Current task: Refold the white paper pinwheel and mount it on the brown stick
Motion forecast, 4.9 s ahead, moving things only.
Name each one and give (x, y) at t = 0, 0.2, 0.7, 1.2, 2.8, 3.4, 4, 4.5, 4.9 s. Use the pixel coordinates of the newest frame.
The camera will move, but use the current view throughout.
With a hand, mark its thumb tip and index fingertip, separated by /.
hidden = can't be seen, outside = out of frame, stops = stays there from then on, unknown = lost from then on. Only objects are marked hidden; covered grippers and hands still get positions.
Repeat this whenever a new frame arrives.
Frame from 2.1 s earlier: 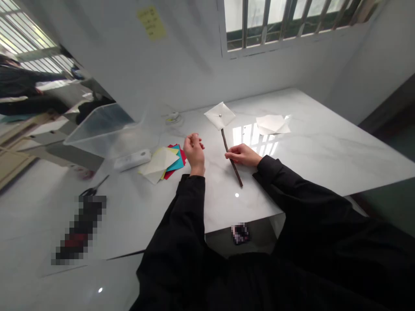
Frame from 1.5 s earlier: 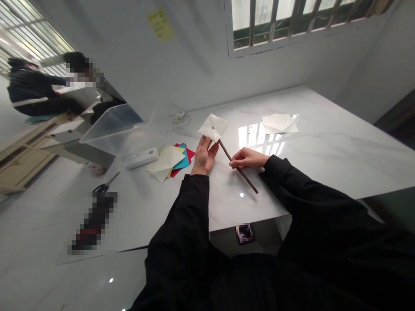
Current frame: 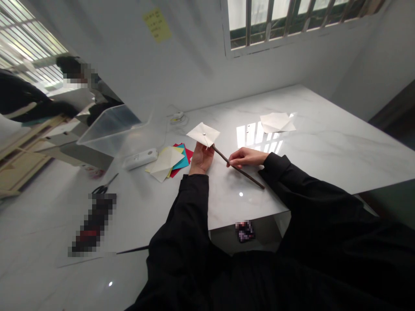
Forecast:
brown stick: (237, 168) (236, 170) (238, 173) (241, 178) (237, 181) (230, 174) stops
white pinwheel paper: (204, 134) (205, 136) (209, 136) (214, 137) (216, 137) (218, 136) (219, 140) stops
small metal pin: (204, 134) (206, 136) (209, 136) (215, 138) (217, 137) (218, 136) (219, 141) hidden hidden
left hand: (202, 135)/(203, 133) (203, 136)/(204, 134) (206, 136)/(207, 133) (211, 135)/(214, 134) (216, 139)/(214, 136) unknown
right hand: (229, 165)/(229, 168) (228, 143)/(228, 150) (227, 136)/(225, 141) (225, 138)/(226, 142) (225, 140)/(227, 142) stops

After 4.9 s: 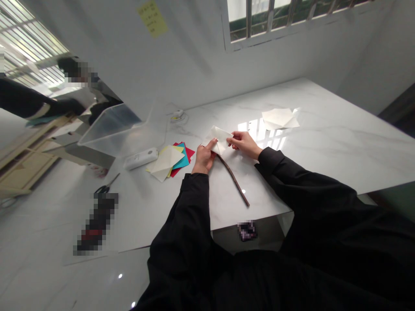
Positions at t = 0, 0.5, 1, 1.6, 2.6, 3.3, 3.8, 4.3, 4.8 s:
white pinwheel paper: (219, 139) (219, 139) (219, 139) (220, 139) (211, 134) (209, 130) (217, 134) (223, 134) (221, 137)
left hand: (219, 138)/(216, 138) (219, 138)/(216, 135) (222, 138)/(217, 136) (225, 139)/(220, 137) (209, 142)/(204, 135) (207, 137)/(206, 137) (213, 137)/(213, 136) (218, 143)/(213, 137) (210, 138)/(205, 140)
right hand: (225, 140)/(228, 141) (226, 138)/(229, 140) (224, 141)/(224, 138) (222, 143)/(224, 141) (246, 135)/(243, 136) (248, 132)/(245, 134) (224, 139)/(223, 129) (232, 137)/(229, 135) (237, 140)/(228, 134)

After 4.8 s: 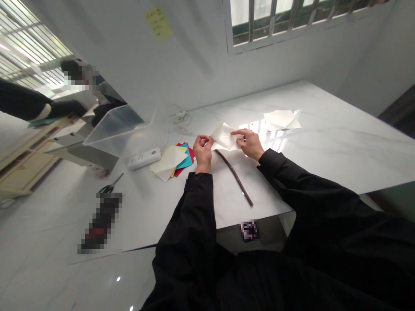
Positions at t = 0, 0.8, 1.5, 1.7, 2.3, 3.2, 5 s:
left hand: (213, 139)/(209, 140) (214, 139)/(207, 132) (213, 138)/(210, 131) (213, 139)/(210, 130) (211, 138)/(209, 129) (208, 140)/(213, 136) unknown
right hand: (240, 140)/(231, 134) (237, 142)/(226, 139) (238, 131)/(235, 126) (238, 130)/(235, 126) (238, 127)/(236, 124) (233, 132)/(233, 126) (235, 139)/(231, 137)

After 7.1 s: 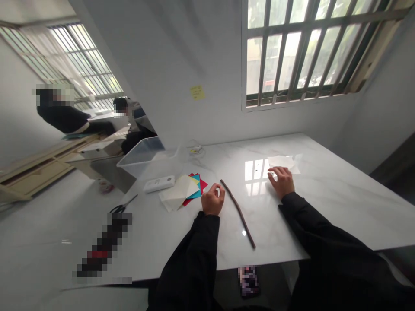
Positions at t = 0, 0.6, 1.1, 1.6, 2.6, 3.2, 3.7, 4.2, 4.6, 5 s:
white pinwheel paper: (284, 163) (280, 170) (243, 160) (231, 183) (240, 182) (239, 188) stops
left hand: (221, 188)/(222, 192) (222, 186)/(223, 190) (227, 181)/(221, 175) (229, 183)/(221, 175) (225, 180)/(231, 178) (238, 188)/(235, 183) (237, 188)/(233, 183) stops
right hand: (270, 175)/(268, 173) (284, 173)/(285, 174) (256, 170)/(256, 170) (245, 179)/(244, 184) (247, 176)/(246, 181) (242, 181)/(245, 188) (239, 185)/(243, 189) stops

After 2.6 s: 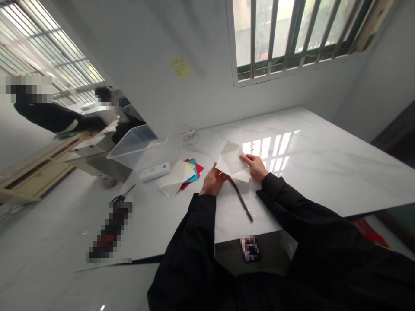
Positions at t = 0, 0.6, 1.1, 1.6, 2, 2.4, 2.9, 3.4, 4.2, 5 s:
white pinwheel paper: (233, 162) (232, 168) (230, 169) (230, 168) (230, 168) (230, 168) (229, 169) (229, 169) (230, 169) (234, 164)
left hand: (217, 161)/(224, 159) (230, 168)/(229, 163) stops
right hand: (240, 155)/(240, 161) (235, 161)/(239, 167) (232, 164)/(237, 169) (232, 165)/(236, 169) (232, 164)/(236, 169) (232, 165)/(237, 170) (231, 166)/(236, 170) (231, 167)/(235, 171) (231, 166)/(233, 169) (234, 162)/(234, 163)

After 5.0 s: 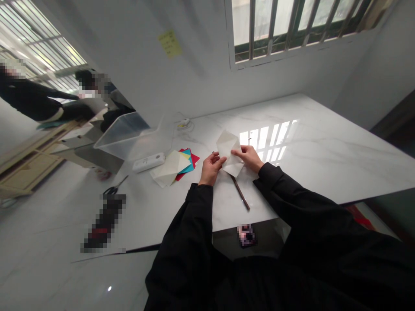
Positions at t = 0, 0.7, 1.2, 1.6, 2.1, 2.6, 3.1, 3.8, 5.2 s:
white pinwheel paper: (230, 153) (233, 152) (234, 149) (231, 148) (230, 150) (230, 150) (228, 149) (229, 150) (217, 147)
left hand: (227, 157)/(223, 152) (228, 157)/(222, 150) (233, 162)/(230, 156) (232, 160)/(228, 158) (232, 160)/(220, 144) (231, 159)/(223, 151) (230, 158)/(216, 144) (225, 154)/(224, 154) (219, 152)/(217, 151)

